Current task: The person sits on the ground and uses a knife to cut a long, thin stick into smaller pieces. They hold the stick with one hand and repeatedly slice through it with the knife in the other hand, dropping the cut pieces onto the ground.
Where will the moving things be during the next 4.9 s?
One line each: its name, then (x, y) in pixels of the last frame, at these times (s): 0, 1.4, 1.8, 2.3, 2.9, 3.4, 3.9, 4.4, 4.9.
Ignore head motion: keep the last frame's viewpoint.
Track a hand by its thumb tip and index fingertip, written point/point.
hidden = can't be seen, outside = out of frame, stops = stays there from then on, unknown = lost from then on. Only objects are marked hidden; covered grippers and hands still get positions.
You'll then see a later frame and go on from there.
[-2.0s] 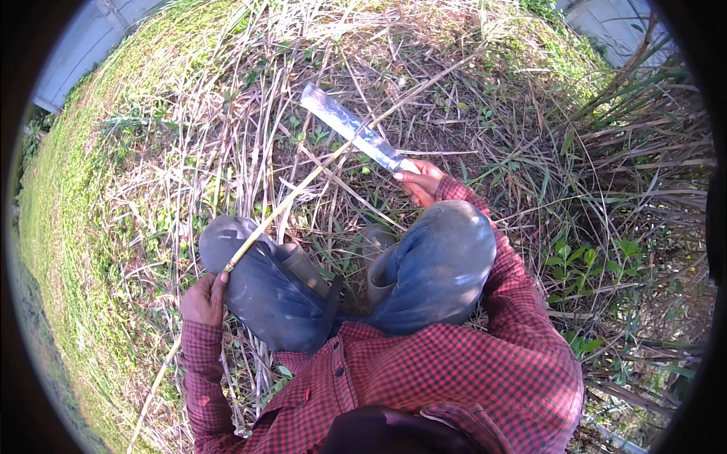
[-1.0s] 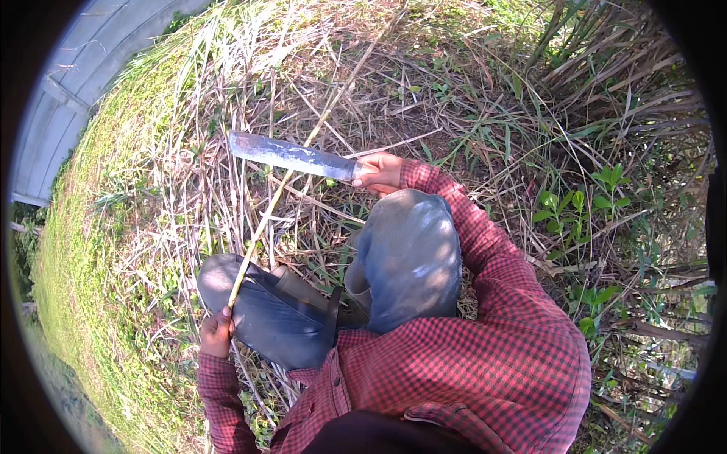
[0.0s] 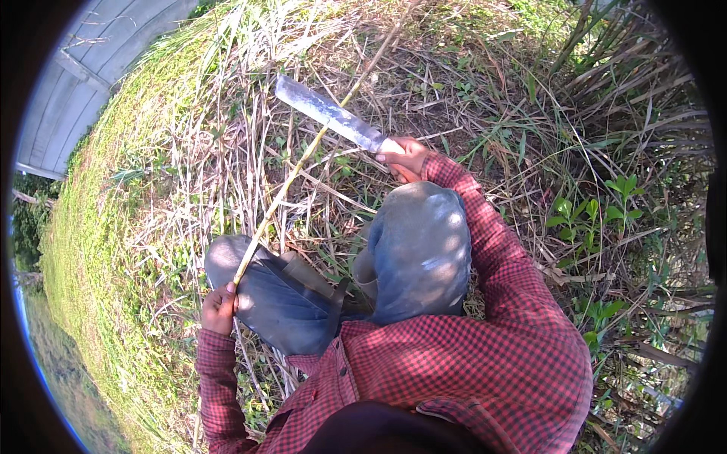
machete with orange handle: (352, 128) (393, 111) (391, 118) (398, 122) (368, 151) (356, 169) (377, 138) (426, 114) (421, 122)
long thin yellow-green stalk: (269, 215) (278, 243) (292, 216) (310, 180) (303, 189) (296, 199) (264, 238) (282, 243) (277, 251)
left hand: (231, 285)/(236, 307) (208, 348)/(206, 354) (214, 329)/(211, 335) (232, 309)/(221, 301) (223, 306)/(213, 297) (233, 292)/(219, 280) (297, 201)/(284, 190) (275, 255)/(268, 260) (268, 261)/(263, 267)
right hand: (381, 157)/(383, 158) (396, 120)/(401, 127) (392, 131)/(396, 135) (403, 136)/(406, 145) (383, 168)/(389, 171) (387, 176)/(381, 178) (386, 156)/(391, 159) (422, 122)/(424, 132) (424, 130)/(421, 141)

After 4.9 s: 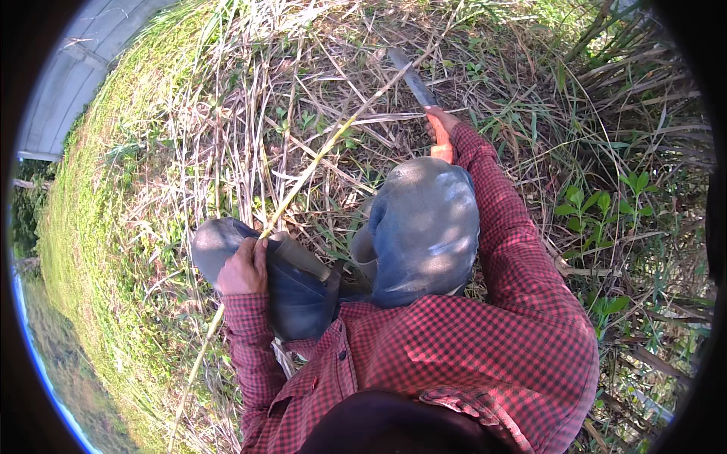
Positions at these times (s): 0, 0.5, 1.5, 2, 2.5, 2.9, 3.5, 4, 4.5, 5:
machete with orange handle: (424, 96) (421, 96) (409, 87) (426, 79) (439, 69) (417, 90) (383, 123) (423, 67) (351, 140) (357, 140)
long thin yellow-green stalk: (269, 229) (261, 234) (257, 244) (260, 247) (266, 249) (266, 248) (266, 245) (264, 250) (291, 245) (295, 242)
left hand: (260, 240)/(255, 246) (256, 244)/(251, 245) (255, 255)/(247, 250) (257, 259)/(250, 253) (256, 270)/(249, 263) (258, 268)/(250, 260) (263, 262)/(254, 255) (256, 272)/(255, 276) (268, 286)/(276, 306) (269, 290)/(273, 310)
right hand: (426, 105)/(423, 117) (421, 110)/(424, 122) (414, 102)/(416, 116) (427, 86)/(433, 99) (442, 72)/(446, 86) (428, 96)/(434, 108) (406, 131)/(416, 142) (422, 76)/(425, 88) (385, 156)/(384, 154) (397, 156)/(401, 155)

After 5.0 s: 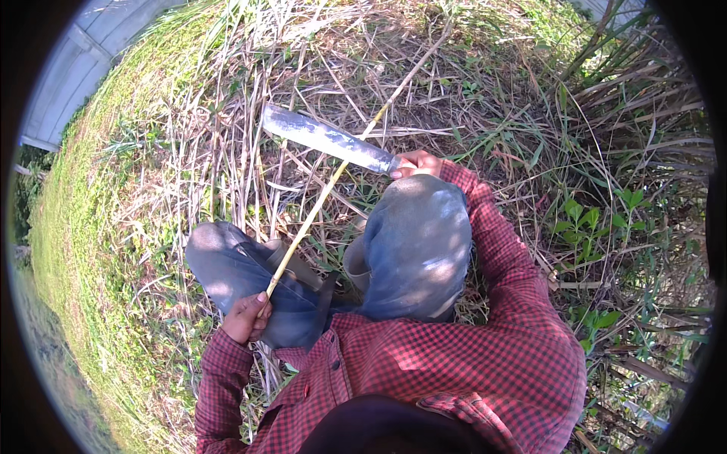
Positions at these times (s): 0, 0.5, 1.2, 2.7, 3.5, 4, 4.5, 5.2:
machete with orange handle: (358, 152) (437, 83) (383, 132) (394, 111) (358, 137) (397, 102) (409, 102) (424, 64)
long thin yellow-green stalk: (292, 249) (280, 239) (274, 254) (248, 293) (258, 257) (270, 242) (280, 236) (286, 239)
left hand: (263, 294)/(265, 315) (211, 346)/(215, 365) (228, 331)/(227, 354) (298, 193)/(288, 194) (280, 219)/(272, 228) (279, 224)/(270, 233) (285, 231)/(279, 235) (293, 235)/(286, 241)
right hand: (396, 170)/(400, 170) (433, 92)/(436, 101) (396, 154)/(400, 158) (408, 129)/(414, 133) (383, 157)/(387, 160) (395, 118)/(396, 127) (414, 118)/(418, 127) (429, 72)/(433, 87)

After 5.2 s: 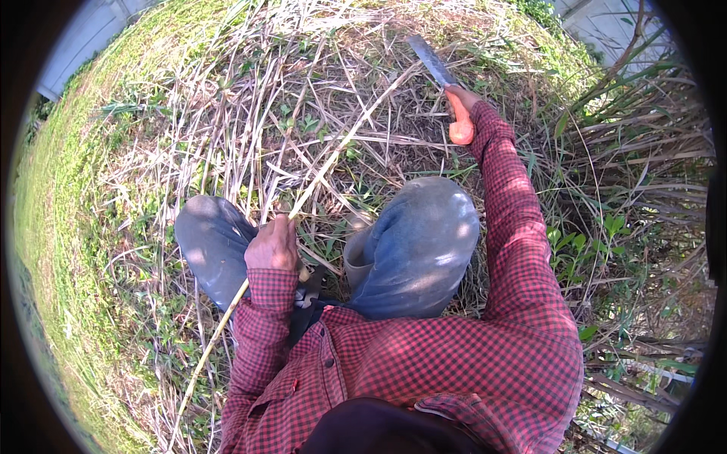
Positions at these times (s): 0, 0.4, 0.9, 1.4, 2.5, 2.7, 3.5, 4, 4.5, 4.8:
machete with orange handle: (444, 79) (435, 105) (412, 103) (404, 134) (479, 107) (449, 107) (457, 126) (473, 120) (416, 113) (416, 97)
long thin yellow-green stalk: (286, 224) (291, 225) (288, 230) (294, 221) (300, 216) (301, 215) (271, 208) (262, 204) (291, 210) (289, 212)
left hand: (294, 221)/(286, 226) (297, 223)/(288, 230) (299, 223)/(289, 230) (304, 214)/(292, 223) (306, 217)/(296, 214) (305, 218)/(294, 213) (268, 213)/(264, 221) (248, 210)/(250, 235) (280, 209)/(277, 236) (277, 221)/(273, 251)
right hand: (448, 88)/(448, 103) (443, 111)/(445, 124) (422, 116)/(424, 128) (430, 152)/(427, 159) (481, 113)/(476, 125) (452, 119)/(448, 131) (447, 141)/(446, 147) (465, 136)/(461, 142) (445, 172)/(456, 151) (446, 149)/(457, 131)

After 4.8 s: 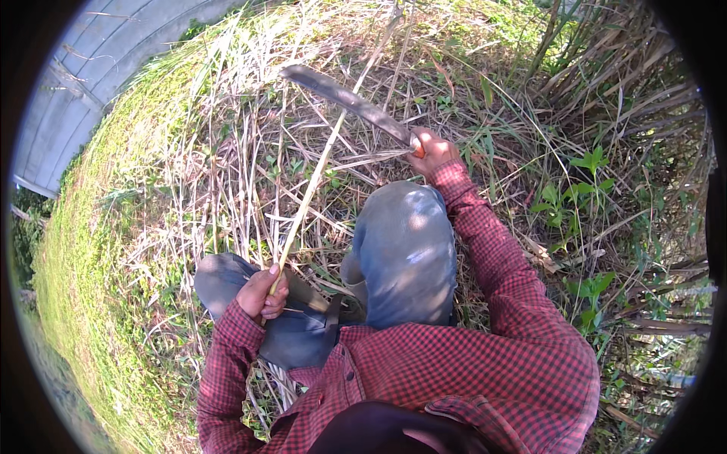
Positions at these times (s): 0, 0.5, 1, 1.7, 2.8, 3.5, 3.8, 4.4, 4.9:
machete with orange handle: (371, 113) (379, 104) (429, 79) (444, 74) (400, 126) (398, 131) (415, 35) (435, 85) (443, 108)
long thin yellow-green stalk: (285, 252) (289, 263) (292, 262) (276, 283) (267, 282) (250, 267) (242, 262) (183, 350) (195, 237)
left hand: (277, 262)/(281, 289) (273, 286)/(278, 313) (267, 308)/(273, 334) (271, 295)/(267, 302) (268, 282)/(264, 290) (243, 282)/(242, 298) (233, 278)/(234, 293) (187, 256)/(188, 259) (196, 249)/(191, 246)
right hand: (415, 151)/(420, 131) (412, 146)/(415, 126) (442, 115)/(449, 99) (444, 86)/(446, 97) (410, 138)/(409, 148) (410, 156)/(410, 154) (423, 74)/(430, 49) (458, 175)/(464, 168) (453, 145)/(461, 135)

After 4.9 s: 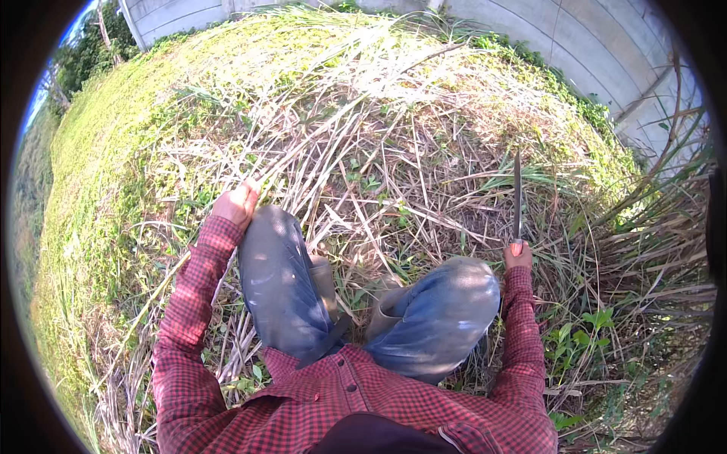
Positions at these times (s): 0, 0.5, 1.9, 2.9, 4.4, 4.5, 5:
machete with orange handle: (517, 212) (435, 136) (510, 120) (464, 157) (466, 192) (448, 199) (450, 202)
long thin yellow-green stalk: (259, 184) (266, 198) (270, 217) (266, 225) (277, 255) (270, 255) (257, 241)
left hand: (254, 194)/(250, 189) (256, 212)/(251, 205) (257, 233)/(254, 225) (250, 238)/(248, 233) (264, 263)/(255, 279) (259, 265)/(252, 281) (245, 251)/(238, 266)
right hand: (507, 247)/(518, 243) (475, 176)/(480, 153) (505, 134)/(506, 135) (469, 183)/(472, 168) (462, 212)/(467, 203) (452, 219)/(458, 208) (449, 227)/(453, 215)

